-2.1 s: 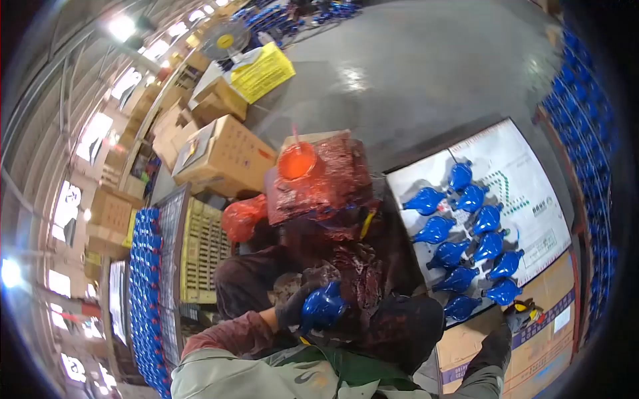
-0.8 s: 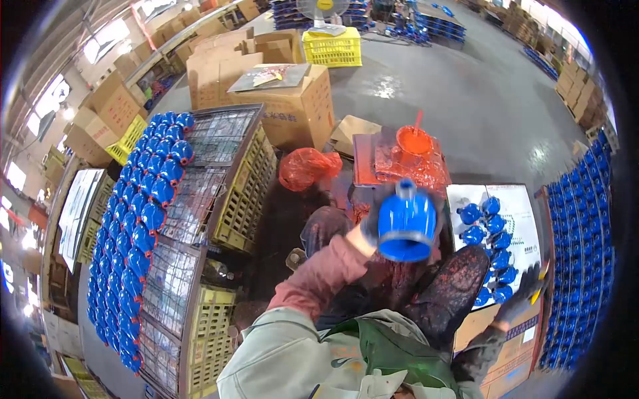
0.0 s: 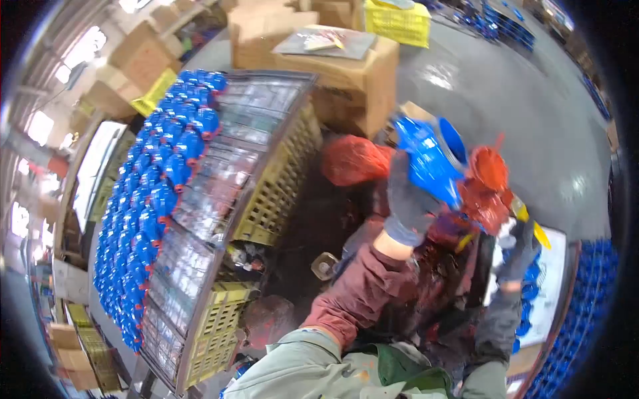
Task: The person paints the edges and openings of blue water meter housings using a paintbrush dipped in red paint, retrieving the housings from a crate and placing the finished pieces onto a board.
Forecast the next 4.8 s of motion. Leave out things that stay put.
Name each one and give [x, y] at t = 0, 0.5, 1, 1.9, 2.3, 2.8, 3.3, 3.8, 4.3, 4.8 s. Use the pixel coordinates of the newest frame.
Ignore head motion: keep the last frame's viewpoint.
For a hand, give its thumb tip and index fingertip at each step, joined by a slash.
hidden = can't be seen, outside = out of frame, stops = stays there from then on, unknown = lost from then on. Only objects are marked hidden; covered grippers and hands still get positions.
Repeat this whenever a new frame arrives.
yellow-handled paintbrush: [525, 216] [514, 179] [521, 187] [569, 256] [568, 262] [565, 263] [567, 260] [561, 245] [553, 246] [560, 237]
blue water meter housing: [431, 160] [421, 144] [442, 147] [518, 233] [517, 240] [522, 231] [511, 234] [518, 241] [517, 289] [513, 237]
left hand: [389, 153]/[420, 134] [377, 151]/[421, 128] [402, 150]/[461, 146] [511, 266]/[517, 212] [505, 268]/[519, 220] [526, 263]/[508, 205] [504, 211]/[510, 223] [507, 212]/[534, 253] [518, 254]/[535, 294] [520, 246]/[505, 218]
right hand: [527, 222]/[522, 217] [513, 176]/[513, 173] [524, 181]/[520, 182] [583, 260]/[573, 244] [572, 268]/[570, 256] [568, 266]/[571, 261] [574, 266]/[569, 253] [570, 249]/[563, 234] [561, 243]/[559, 228] [568, 238]/[563, 228]

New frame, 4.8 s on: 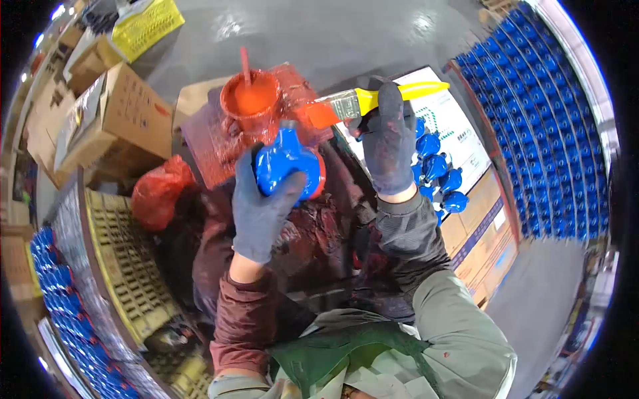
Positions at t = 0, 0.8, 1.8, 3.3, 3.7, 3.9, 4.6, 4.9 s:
yellow-handled paintbrush: [371, 100] [358, 109] [349, 113] [371, 197] [420, 294] [418, 331] [404, 352] [401, 292]
blue water meter housing: [288, 168] [286, 186] [293, 175] [245, 153] [289, 295] [306, 331] [296, 318] [158, 344]
left hand: [295, 177]/[268, 149] [252, 176]/[276, 156] [313, 188]/[281, 153] [212, 163]/[255, 134] [306, 303]/[254, 288] [317, 333]/[310, 357] [304, 321]/[292, 339] [169, 380]/[143, 313]
right hand: [386, 92]/[368, 83] [366, 97]/[353, 96] [328, 114]/[331, 109] [396, 191]/[369, 200] [432, 301]/[424, 278] [421, 334]/[420, 318] [403, 359]/[398, 349] [416, 296]/[405, 280]

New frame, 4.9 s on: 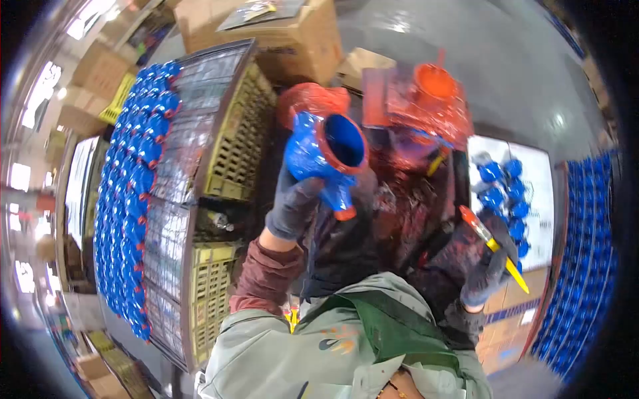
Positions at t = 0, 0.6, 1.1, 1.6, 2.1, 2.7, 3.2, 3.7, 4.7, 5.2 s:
yellow-handled paintbrush: [493, 245] [439, 184] [447, 175] [516, 283] [483, 279] [505, 294] [526, 293] [498, 133] [479, 109] [527, 145]
blue water meter housing: [326, 155] [180, 81] hidden hidden hidden hidden hidden hidden hidden hidden
blue water meter housing: [491, 267] [491, 267] [491, 267] [491, 267] [491, 265] [497, 252] [506, 226] [398, 96] [389, 71] [450, 128]
left hand: [318, 182]/[319, 133] [192, 84]/[172, 73] [205, 73]/[194, 66] [424, 186]/[427, 186] [494, 277]/[501, 269] [493, 277]/[501, 271] [512, 207]/[528, 224] [375, 79]/[392, 68] [365, 74]/[375, 59] [455, 153]/[446, 95]
right hand: [502, 250]/[498, 239] [442, 183]/[441, 175] [444, 176]/[445, 171] [511, 277]/[519, 271] [482, 263]/[488, 280] [498, 292]/[502, 293] [503, 295]/[522, 283] [499, 134]/[497, 123] [485, 106]/[479, 105] [551, 159]/[535, 135]

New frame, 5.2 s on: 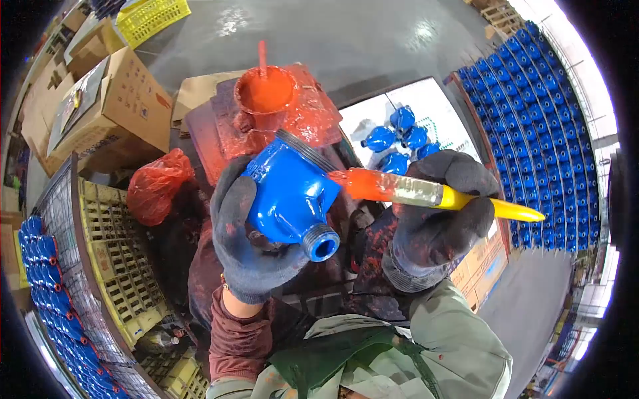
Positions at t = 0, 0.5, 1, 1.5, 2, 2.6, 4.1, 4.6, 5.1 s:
yellow-handled paintbrush: [439, 197] [427, 185] [422, 184] [415, 155] [401, 142] [414, 127] [368, 134] [353, 126] [375, 110]
blue water meter housing: [292, 195] [303, 189] [287, 179] [289, 199] [347, 244] [311, 191] [302, 186] [300, 199] [301, 199]
left hand: [315, 232]/[248, 184] [321, 225]/[267, 178] [258, 218]/[246, 169] [206, 203]/[308, 164] [296, 213]/[375, 223] [253, 190]/[338, 185] [320, 204]/[281, 157] [250, 179]/[301, 163] [260, 173]/[305, 161]
right hand: [495, 212]/[452, 166] [438, 194]/[439, 169] [450, 187]/[430, 157] [447, 145]/[417, 138] [418, 126]/[402, 115] [422, 125]/[409, 112] [347, 131]/[344, 128] [369, 119]/[350, 118] [401, 108]/[370, 105]

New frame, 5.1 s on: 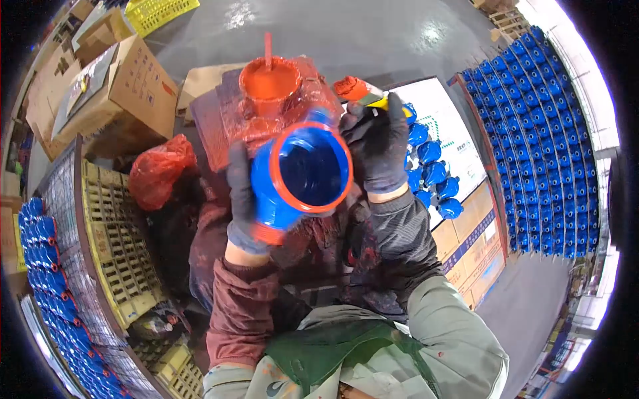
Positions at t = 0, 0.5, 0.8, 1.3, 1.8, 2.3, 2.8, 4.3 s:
yellow-handled paintbrush: [373, 98] [365, 118] [384, 120] [318, 125] [380, 155] [339, 249] [413, 222] [378, 189]
blue water meter housing: [298, 176] [320, 170] [323, 178] [338, 161] [237, 191] [245, 195] [274, 282] [270, 212]
left hand: [260, 148]/[304, 141] [325, 187]/[303, 149] [315, 179]/[302, 149] [300, 160]/[347, 176] [238, 152]/[302, 129] [235, 153]/[273, 131] [317, 205]/[283, 168] [238, 167]/[284, 149]
right hand: [398, 97]/[368, 93] [342, 120]/[347, 114] [382, 108]/[374, 104] [339, 111]/[306, 115] [400, 154]/[375, 151] [342, 253]/[342, 242] [418, 220]/[428, 198] [384, 188]/[379, 167]

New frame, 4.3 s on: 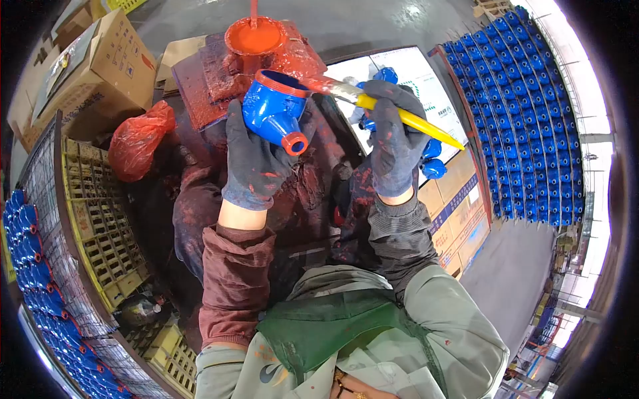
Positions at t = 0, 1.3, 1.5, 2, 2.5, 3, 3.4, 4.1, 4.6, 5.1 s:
yellow-handled paintbrush: [376, 106] [351, 97] [387, 122] [340, 198] [325, 196] [305, 180] [303, 181] [441, 204] [403, 177] [412, 215]
blue water meter housing: [275, 110] [277, 86] [253, 64] outside [40, 291] [17, 176] [13, 181] hidden hidden hidden
blue water meter housing: [406, 158] [406, 158] [406, 158] [406, 158] [406, 158] [406, 158] [406, 158] [406, 158] [389, 163] [405, 202]
left hand: [229, 102]/[275, 87] [230, 95]/[263, 78] [235, 93]/[220, 80] [304, 252]/[292, 294] [49, 269]/[31, 254] [25, 175]/[14, 170] [68, 195]/[51, 183] [219, 232]/[200, 202] [269, 221]/[257, 203] [270, 224]/[256, 205]
right hand: [383, 104]/[376, 86] [345, 97]/[345, 87] [397, 118]/[388, 109] [335, 197]/[333, 190] [322, 193]/[318, 190] [303, 179]/[302, 176] [304, 182]/[302, 175] [432, 201]/[436, 193] [390, 165]/[406, 170] [408, 211]/[415, 204]

